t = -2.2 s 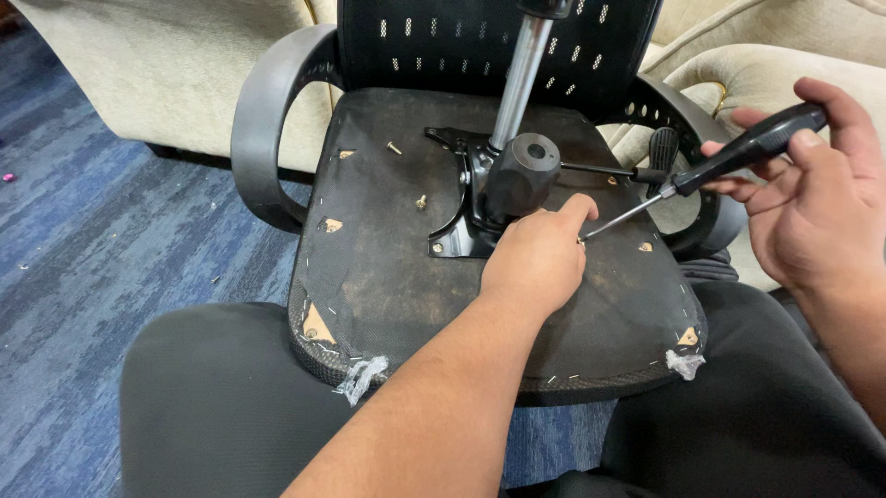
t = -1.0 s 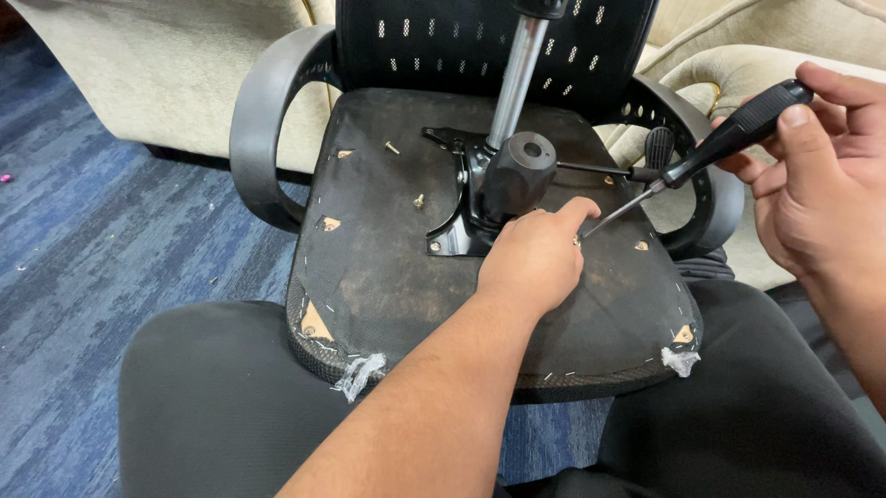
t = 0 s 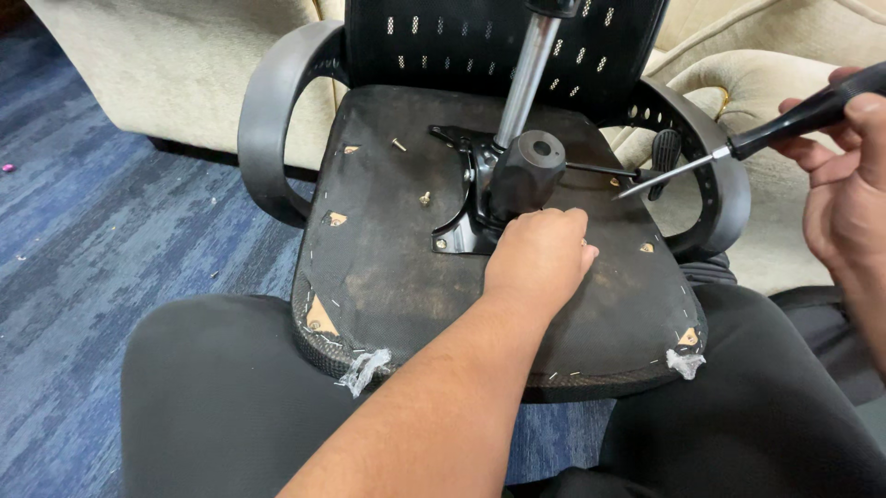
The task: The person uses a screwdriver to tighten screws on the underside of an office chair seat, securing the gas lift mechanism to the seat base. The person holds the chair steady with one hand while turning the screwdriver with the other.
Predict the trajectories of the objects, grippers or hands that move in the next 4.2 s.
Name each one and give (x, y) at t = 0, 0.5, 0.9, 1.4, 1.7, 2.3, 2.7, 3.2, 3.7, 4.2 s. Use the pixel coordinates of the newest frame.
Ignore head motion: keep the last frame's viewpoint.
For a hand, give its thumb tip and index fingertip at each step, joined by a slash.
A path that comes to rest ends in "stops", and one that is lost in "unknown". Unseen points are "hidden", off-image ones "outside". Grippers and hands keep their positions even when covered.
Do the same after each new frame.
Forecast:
black-handled screwdriver: (761, 137) (727, 159) (728, 160) (746, 160) (742, 161) (719, 172) (716, 176) (710, 183) (708, 175) (705, 178)
left hand: (589, 252)/(570, 242) (586, 249)/(574, 249) (586, 250)/(569, 251) (564, 259)/(561, 261) (568, 253)/(564, 259) stops
right hand: (856, 115)/(845, 84) (801, 155)/(850, 107) (804, 154)/(850, 107) (829, 142)/(836, 114) (814, 134)/(837, 103) (781, 149)/(834, 110) (775, 164)/(831, 105) (772, 171)/(825, 114) (766, 159)/(808, 99) (770, 161)/(810, 106)

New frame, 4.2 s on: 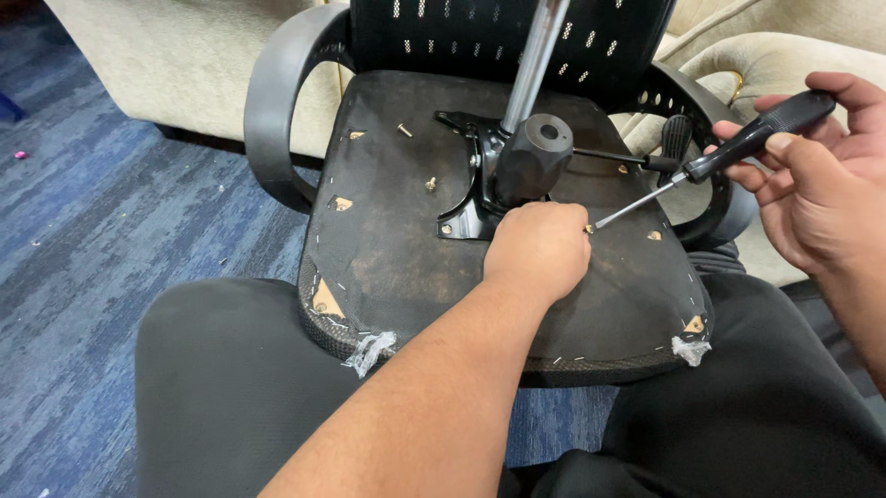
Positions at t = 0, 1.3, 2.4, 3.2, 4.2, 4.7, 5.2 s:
right hand: (782, 144)/(826, 86) (782, 146)/(824, 84) (788, 156)/(812, 87) (769, 135)/(798, 84) (777, 144)/(805, 86) (778, 145)/(808, 109) (771, 141)/(806, 118)

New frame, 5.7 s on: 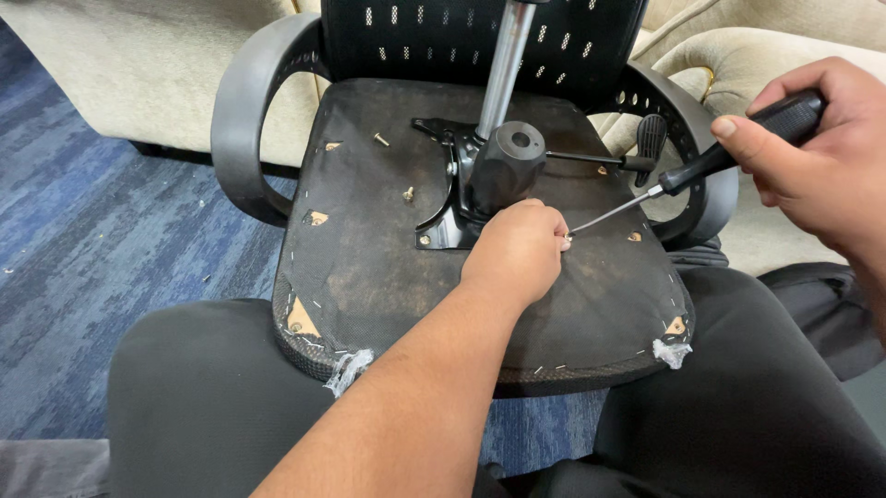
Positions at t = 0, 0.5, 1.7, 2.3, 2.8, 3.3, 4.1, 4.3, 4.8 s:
black-handled screwdriver: (698, 167) (698, 165) (692, 166) (687, 151) (645, 193) (648, 194) (660, 196) (669, 186) (691, 186)
right hand: (724, 126)/(766, 116) (734, 136)/(770, 115) (739, 119)/(757, 91) (774, 128)/(784, 122) (709, 177)/(718, 172) (709, 174)/(718, 175) (694, 181)/(742, 159) (711, 176)/(765, 149) (739, 182)/(788, 150)

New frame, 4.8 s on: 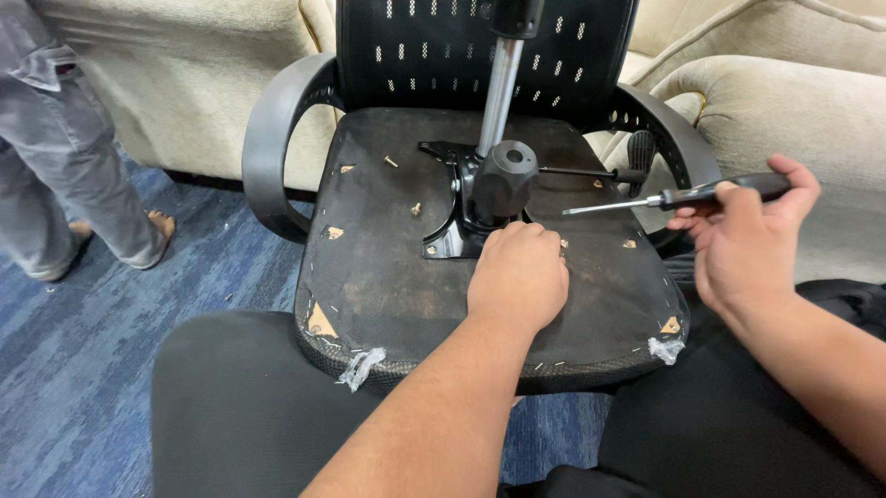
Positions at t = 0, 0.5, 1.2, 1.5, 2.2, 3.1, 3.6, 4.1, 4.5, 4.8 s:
black-handled screwdriver: (681, 198) (677, 216) (670, 220) (671, 219) (681, 216) (677, 222) (692, 211) (718, 195) (730, 193) (700, 202)
right hand: (726, 193)/(770, 161) (728, 204)/(757, 172) (716, 205)/(745, 176) (715, 205)/(744, 172) (705, 207)/(760, 179) (708, 214)/(759, 184) (731, 210)/(781, 171) (757, 200)/(848, 147) (769, 203)/(821, 149) (734, 202)/(803, 152)

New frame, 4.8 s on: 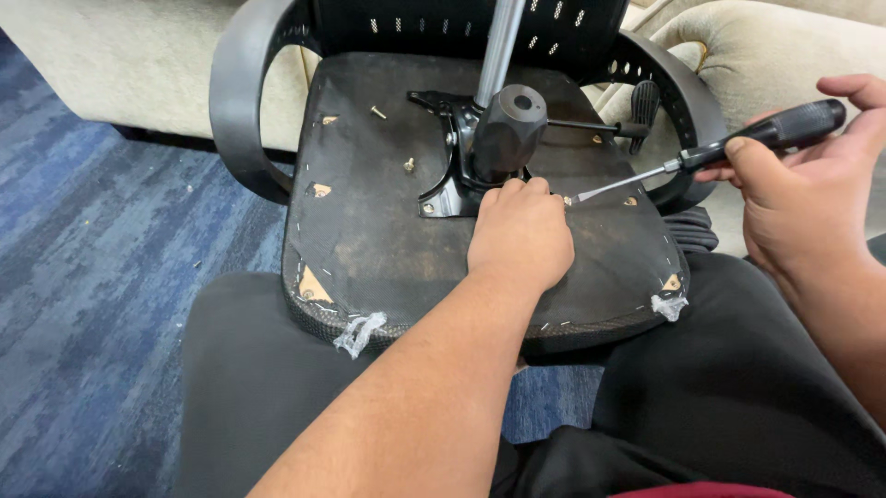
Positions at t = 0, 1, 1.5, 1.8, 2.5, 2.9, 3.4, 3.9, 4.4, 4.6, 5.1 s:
black-handled screwdriver: (709, 155) (708, 157) (701, 159) (702, 152) (685, 115) (675, 111) (675, 110) (698, 118) (685, 117) (657, 135) (647, 152)
left hand: (552, 225)/(553, 221) (555, 229)/(551, 220) (554, 228)/(549, 220) (555, 228)/(552, 220) (550, 225)/(550, 218) (549, 225)/(551, 216) (550, 226)/(551, 212) (561, 226)/(548, 217) (571, 203)/(563, 206) (553, 207)/(557, 207) (555, 201)/(555, 199)
right hand: (744, 154)/(820, 101) (735, 136)/(797, 107) (730, 145)/(792, 106) (741, 132)/(794, 97) (728, 76)/(751, 46) (710, 68)/(735, 56) (729, 57)/(732, 29) (753, 57)/(746, 92) (783, 98)/(744, 118) (727, 129)/(731, 131) (708, 145)/(720, 148)

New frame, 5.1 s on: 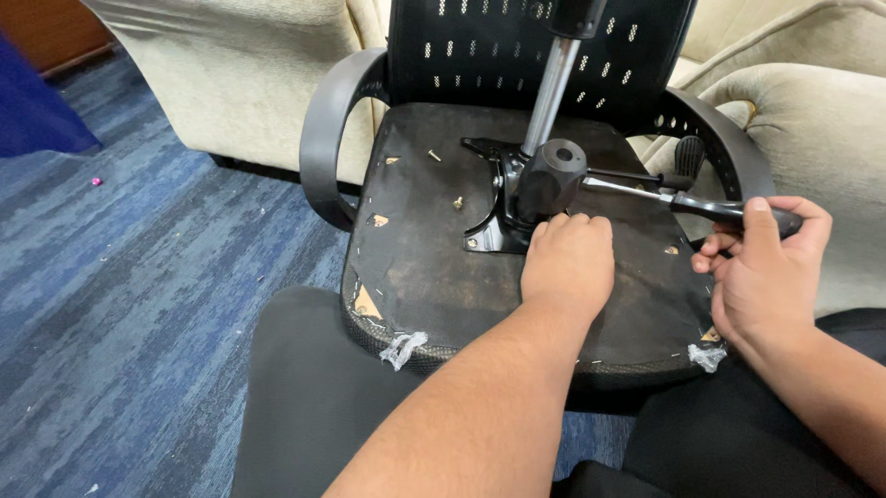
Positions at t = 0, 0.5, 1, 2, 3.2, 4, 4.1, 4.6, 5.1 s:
black-handled screwdriver: (694, 205) (684, 214) (687, 221) (703, 218) (770, 197) (754, 211) (755, 209) (752, 213) (742, 205)
left hand: (596, 247)/(597, 245) (594, 256)/(597, 251) (596, 254)/(599, 249) (622, 246)/(594, 242) (607, 257)/(590, 256) stops
right hand: (758, 202)/(772, 205) (744, 209)/(760, 209) (749, 217)/(769, 212) (765, 212)/(786, 206) (838, 183)/(881, 148) (821, 210)/(862, 163) (822, 219)/(866, 173) (814, 216)/(858, 173) (842, 188)/(855, 141)

